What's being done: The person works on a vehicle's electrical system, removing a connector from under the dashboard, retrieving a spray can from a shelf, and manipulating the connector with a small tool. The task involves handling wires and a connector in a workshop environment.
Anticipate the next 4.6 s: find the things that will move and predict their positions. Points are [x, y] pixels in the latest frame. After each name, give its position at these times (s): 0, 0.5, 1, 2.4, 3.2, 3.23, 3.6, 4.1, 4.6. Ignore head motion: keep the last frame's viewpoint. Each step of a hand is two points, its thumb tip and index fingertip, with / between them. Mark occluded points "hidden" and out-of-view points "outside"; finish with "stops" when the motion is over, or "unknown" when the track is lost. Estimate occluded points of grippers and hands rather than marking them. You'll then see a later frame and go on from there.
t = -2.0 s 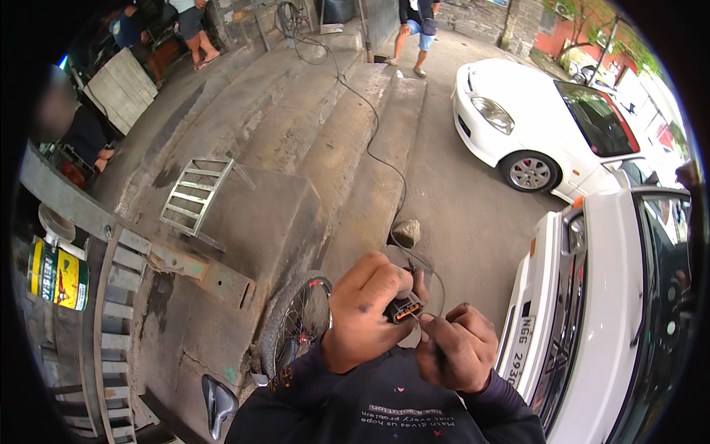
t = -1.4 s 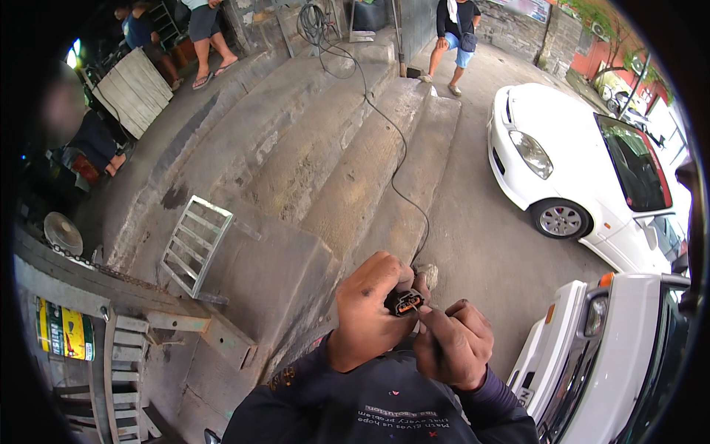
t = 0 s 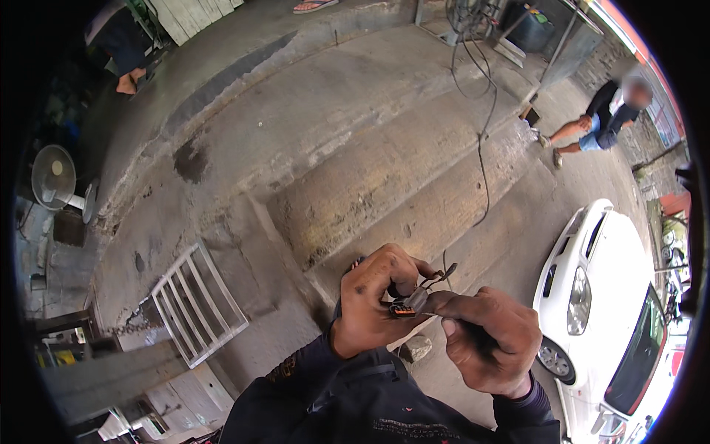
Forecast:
black wire connector: [405, 306] [333, 26] [314, 4] hidden hidden hidden hidden hidden hidden
thin metal pick: [430, 314] outside outside hidden hidden hidden hidden hidden hidden
small orange connector insert: [404, 312] [336, 27] [319, 3] hidden hidden hidden hidden hidden hidden
left hand: [449, 304]/[409, 293] [374, 21]/[337, 5] [341, 10]/outside unknown
right hand: [450, 325]/[446, 307] [394, 1]/outside outside unknown

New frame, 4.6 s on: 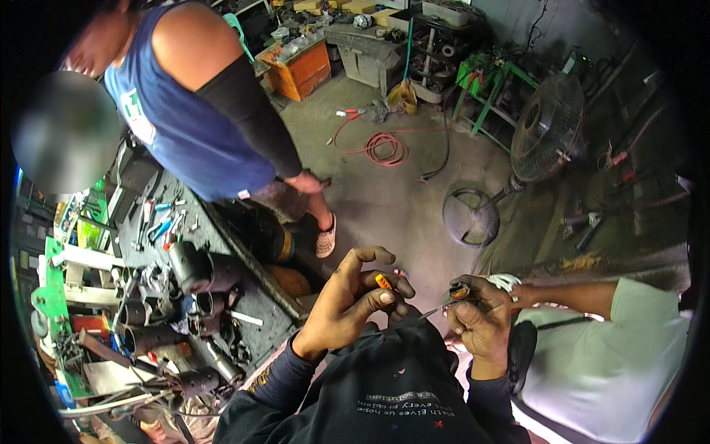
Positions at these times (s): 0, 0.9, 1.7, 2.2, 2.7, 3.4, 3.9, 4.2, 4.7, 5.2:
black wire connector: [460, 292] [374, 75] [304, 39] [259, 47] [190, 67] [168, 81] [184, 58] [193, 48] [223, 32] hidden
thin metal pick: [434, 311] [368, 83] hidden hidden [214, 62] [187, 73] [197, 57] [202, 48] [225, 33] hidden
left hand: [393, 292]/[391, 260] [355, 87]/[361, 89] [298, 38]/[308, 43] [249, 53]/[256, 51] [185, 66]/[190, 67] [165, 79]/[169, 80] [179, 64]/[181, 67] [194, 46]/[195, 48] [225, 29]/[226, 32] [225, 40]/[225, 41]
right hand: [459, 305]/[453, 283] [377, 75]/[370, 78] [307, 36]/[301, 41] [266, 39]/[265, 43] [210, 61]/[211, 67] [184, 73]/[186, 76] [192, 60]/[195, 63] [200, 47]/[200, 50] [223, 32]/[222, 35] [194, 71]/[194, 70]

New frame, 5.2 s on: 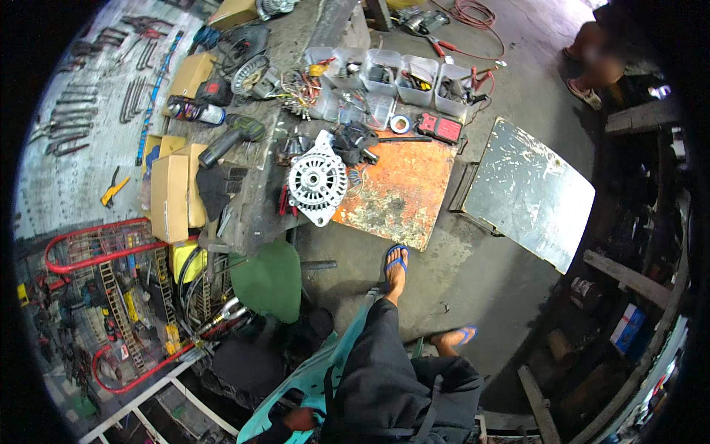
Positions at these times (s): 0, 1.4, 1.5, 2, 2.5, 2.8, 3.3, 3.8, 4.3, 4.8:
left hand: [320, 421]/[321, 419] outside outside outside outside outside outside outside outside outside
right hand: [480, 430]/[473, 435] outside outside outside outside outside outside outside outside outside

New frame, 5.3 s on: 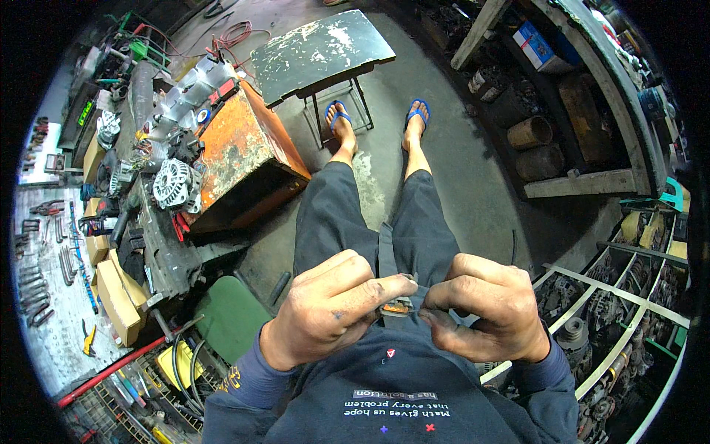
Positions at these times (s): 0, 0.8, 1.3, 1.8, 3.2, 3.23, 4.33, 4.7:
black wire connector: [396, 306] [391, 308] [388, 309] [383, 309] [381, 303] [381, 304] [383, 280] [390, 280]
left hand: [378, 309]/[405, 282] [372, 309]/[408, 278] [378, 304]/[405, 282] [380, 298]/[402, 280] [372, 301]/[390, 280] [371, 303]/[389, 282] [388, 308]/[395, 267] [404, 314]/[405, 268]
right hand: [430, 316]/[431, 305] [430, 334]/[430, 300] [423, 320]/[424, 300] [418, 319]/[420, 303] [405, 306]/[412, 294] [405, 307]/[412, 295] [407, 286]/[412, 277] [406, 293]/[411, 278]

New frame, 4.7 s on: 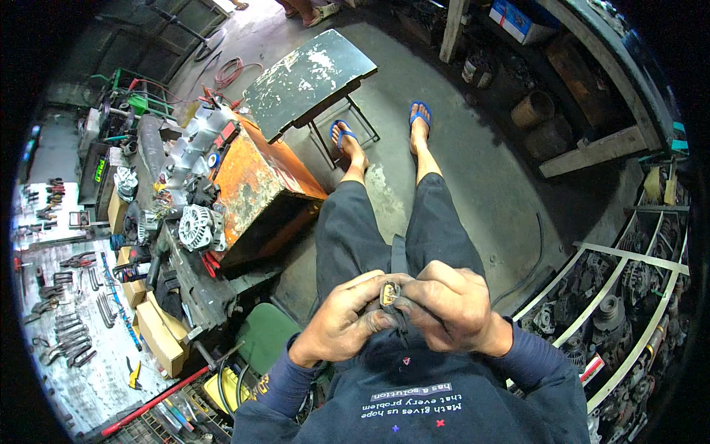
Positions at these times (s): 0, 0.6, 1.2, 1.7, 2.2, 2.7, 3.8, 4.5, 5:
black wire connector: [389, 294] [387, 315] [395, 333] [391, 336] [389, 318] [385, 305] [396, 324] [398, 320] [399, 315]
thin metal pick: hidden [407, 308] [404, 325] [401, 327] [400, 312] [398, 309] [413, 323] [419, 318] [416, 314]
left hand: [403, 325]/[406, 280] [403, 340]/[404, 302] [395, 352]/[405, 319] [393, 360]/[399, 328] [382, 336]/[405, 321] [398, 334]/[406, 285] [401, 353]/[411, 305] [404, 351]/[414, 300] [397, 340]/[412, 297]
right hand: [403, 305]/[404, 291] [421, 317]/[414, 304] [419, 342]/[409, 320] [411, 341]/[409, 323] [415, 323]/[407, 310] [401, 324]/[403, 306] [425, 347]/[424, 319] [431, 342]/[428, 316] [425, 338]/[426, 313]

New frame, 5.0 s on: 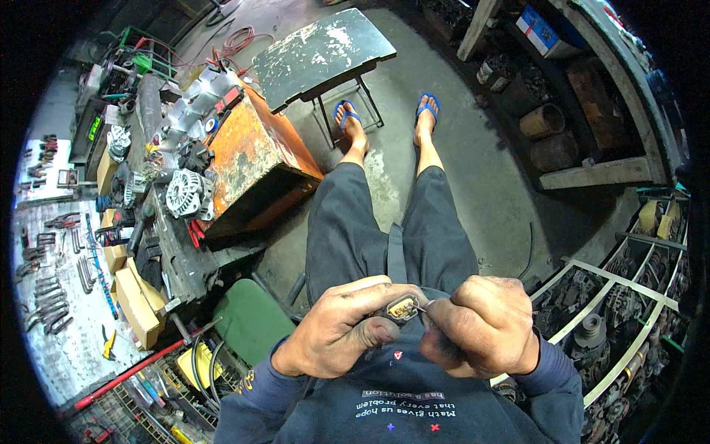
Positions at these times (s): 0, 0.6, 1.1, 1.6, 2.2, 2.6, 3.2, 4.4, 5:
black wire connector: [403, 309] [406, 310] [408, 313] [411, 333] [410, 333] [401, 319] [406, 318] [402, 306] [406, 307]
thin metal pick: [422, 310] [430, 306] [427, 309] [426, 319] [430, 320] [431, 315] [423, 317] [448, 283] [419, 311]
left hand: [402, 336]/[416, 291] [407, 343]/[420, 287] [399, 339]/[422, 288] [391, 347]/[421, 306] [387, 350]/[418, 315] [397, 355]/[421, 299] [402, 364]/[418, 300] [409, 347]/[414, 290] [414, 345]/[417, 287]
right hand: [427, 336]/[435, 309] [438, 322]/[445, 301] [437, 328]/[442, 307] [449, 329]/[434, 315] [450, 329]/[454, 305] [443, 328]/[445, 309] [433, 342]/[434, 312] [453, 302]/[460, 280] [430, 333]/[429, 306]

